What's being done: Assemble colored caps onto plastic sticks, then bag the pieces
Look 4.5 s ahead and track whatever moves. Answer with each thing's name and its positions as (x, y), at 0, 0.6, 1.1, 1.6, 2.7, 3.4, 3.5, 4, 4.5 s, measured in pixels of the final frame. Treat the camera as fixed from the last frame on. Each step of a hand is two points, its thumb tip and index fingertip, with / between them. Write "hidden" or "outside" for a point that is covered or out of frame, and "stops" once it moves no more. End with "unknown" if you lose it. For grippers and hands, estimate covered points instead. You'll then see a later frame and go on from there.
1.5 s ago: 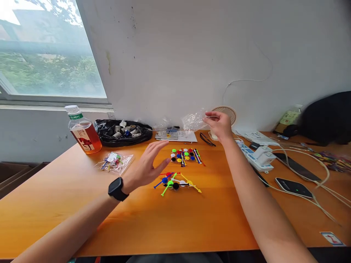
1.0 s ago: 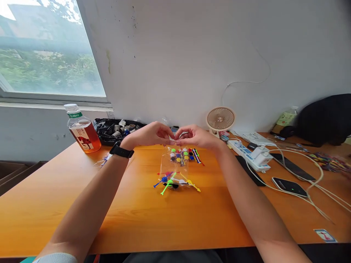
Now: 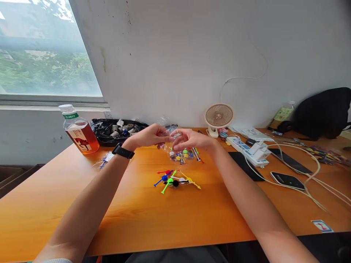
clear plastic zip bag: (173, 146) (169, 136) (168, 132) (170, 135) (161, 142) (162, 144) (161, 145) (167, 145) (170, 149)
left hand: (175, 143)/(167, 146) (167, 132)/(162, 134) (166, 122)/(161, 131) (162, 125)/(156, 132) (164, 142)/(179, 138) (166, 147)/(177, 142) (167, 148)/(178, 143) unknown
right hand: (174, 147)/(171, 140) (179, 140)/(181, 139) (179, 136)/(180, 134) (182, 133)/(183, 134) (171, 134)/(170, 130) (173, 147)/(168, 143) (173, 151)/(166, 148) (178, 163)/(164, 155) (176, 167)/(165, 157)

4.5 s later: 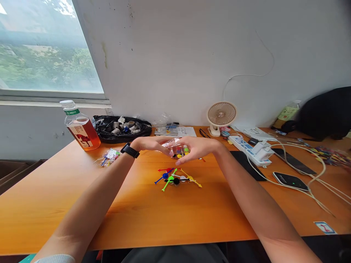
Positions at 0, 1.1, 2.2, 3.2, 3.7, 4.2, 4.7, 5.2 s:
clear plastic zip bag: (173, 147) (152, 142) (154, 143) (153, 145) (154, 146) (154, 146) (154, 147) (157, 143)
red plastic arrow stick with cap: (169, 170) (169, 170) (175, 133) (154, 150) (151, 150) (152, 151) (152, 151) (154, 147)
blue plastic arrow stick with cap: (165, 176) (165, 176) (165, 176) (165, 176) (165, 176) (161, 178) (173, 132) (169, 137)
left hand: (174, 157)/(180, 152) (159, 151)/(165, 135) (164, 153)/(171, 134) (160, 150)/(168, 138) (161, 149)/(170, 138) (161, 150)/(170, 139) (161, 150)/(166, 143) (163, 145)/(174, 132)
right hand: (179, 166)/(167, 156) (180, 176)/(182, 172) (182, 132)/(183, 133) (177, 138)/(180, 140) (169, 170)/(168, 169) (160, 184)/(162, 182) (174, 125)/(176, 122) (173, 130)/(176, 131)

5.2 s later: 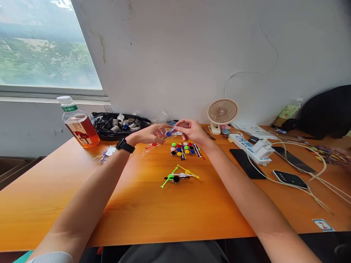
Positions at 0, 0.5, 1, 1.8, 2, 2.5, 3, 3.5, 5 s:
clear plastic zip bag: (157, 140) (159, 138) (182, 141) (146, 139) (149, 143) (156, 150) (157, 152) (157, 151) (154, 146)
red plastic arrow stick with cap: (154, 145) (155, 144) (181, 145) hidden hidden hidden hidden hidden hidden
blue plastic arrow stick with cap: (169, 134) (166, 135) (180, 137) (147, 146) (149, 152) (155, 158) (155, 158) (154, 157) (150, 154)
green plastic arrow stick with cap: (171, 176) (171, 176) (171, 176) (171, 175) (171, 175) (171, 141) (162, 131) (166, 147) (161, 154)
left hand: (163, 142)/(174, 129) (168, 142)/(176, 126) (175, 150)/(189, 140) (161, 153)/(160, 149) (163, 159)/(161, 155) (169, 166)/(166, 160) (169, 166)/(166, 161) (167, 165)/(164, 159) (164, 160)/(162, 157)
right hand: (173, 127)/(176, 128) (171, 135)/(171, 135) (190, 121)/(193, 121) (177, 171)/(174, 173) (176, 175)/(174, 176) (183, 142)/(182, 145) (171, 130)/(169, 134) (173, 143)/(172, 149) (167, 128)/(162, 120)

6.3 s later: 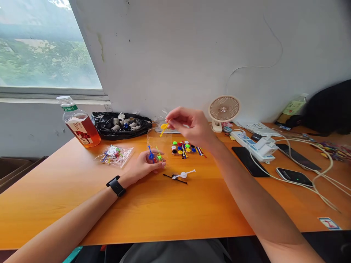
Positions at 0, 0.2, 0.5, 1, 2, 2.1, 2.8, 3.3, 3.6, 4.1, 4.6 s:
clear plastic zip bag: (156, 148) (157, 148) (158, 149) (151, 143) (157, 147) (158, 147) (159, 148) (150, 143) (151, 145) (155, 150) (157, 151)
yellow plastic arrow stick with cap: (165, 126) (167, 144) (165, 159) (159, 153) (162, 156) (162, 156) (163, 156) (160, 154) (159, 155) (163, 157) (163, 159)
white plastic arrow stick with cap: (184, 175) (184, 175) (184, 175) (184, 175) (166, 130) (164, 137) (166, 153) hidden hidden hidden hidden
black plastic arrow stick with cap: (174, 178) (174, 178) (174, 178) (174, 178) (174, 178) (174, 178) (174, 178) (172, 179) (163, 180) (156, 133) (165, 141)
left hand: (168, 163)/(164, 155) (168, 164)/(165, 155) (169, 167)/(165, 158) (163, 155)/(161, 150) (165, 161)/(162, 155) (164, 161)/(162, 156) (166, 160)/(163, 153) (162, 157)/(160, 145) (162, 158)/(160, 149) (168, 162)/(166, 155) (167, 163)/(166, 156)
right hand: (168, 122)/(168, 122) (170, 139)/(165, 143) (166, 139)/(165, 142) (181, 168)/(180, 167) (173, 131)/(172, 134) (172, 136)/(171, 140) (173, 137)/(169, 139) (177, 184)/(178, 180) (170, 180)/(171, 181) (161, 134)/(160, 133) (171, 140)/(170, 142)

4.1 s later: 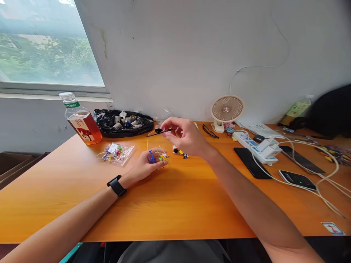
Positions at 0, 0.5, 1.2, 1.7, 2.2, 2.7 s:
clear plastic zip bag: (157, 149) (159, 150) (163, 159) (163, 166) (174, 160) (179, 161)
red plastic arrow stick with cap: hidden hidden (163, 172) (164, 174) (171, 167) (178, 169)
blue plastic arrow stick with cap: (152, 159) (153, 159) (154, 169) (155, 173) (167, 165) (173, 164)
green plastic arrow stick with cap: (161, 159) (161, 159) hidden hidden hidden (183, 164)
yellow plastic arrow stick with cap: (165, 156) (164, 158) (169, 172) (171, 175) (178, 161) (186, 168)
black plastic arrow stick with cap: (159, 131) (167, 140) (169, 163) (171, 165) (177, 154) hidden
left hand: (170, 162)/(168, 154) (169, 162)/(167, 155) (166, 160)/(168, 151) (169, 162)/(170, 153) (167, 163)/(169, 151) (174, 169)/(176, 163)
right hand: (163, 133)/(163, 132) (173, 139)/(172, 141) (170, 145)/(174, 148) (173, 151)/(169, 146) (180, 146)/(179, 151) (189, 151)/(190, 154)

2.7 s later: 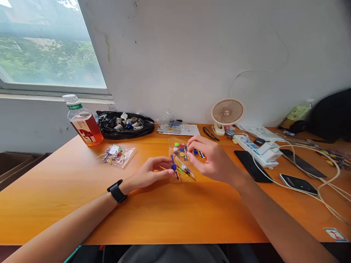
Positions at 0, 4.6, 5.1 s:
clear plastic zip bag: (180, 164) (181, 191) (179, 195)
red plastic arrow stick with cap: (178, 172) (178, 197) (176, 201)
blue plastic arrow stick with cap: (174, 167) (175, 187) (173, 190)
green plastic arrow stick with cap: (184, 167) (181, 197) (180, 200)
yellow plastic arrow stick with cap: (186, 171) (187, 203) (186, 206)
white plastic arrow stick with cap: (188, 171) (185, 193) (183, 197)
left hand: (174, 171)/(176, 166) (71, 172)/(77, 164) (68, 161)/(71, 154)
right hand: (190, 154)/(190, 157) (190, 173)/(190, 176) (188, 173)/(188, 176)

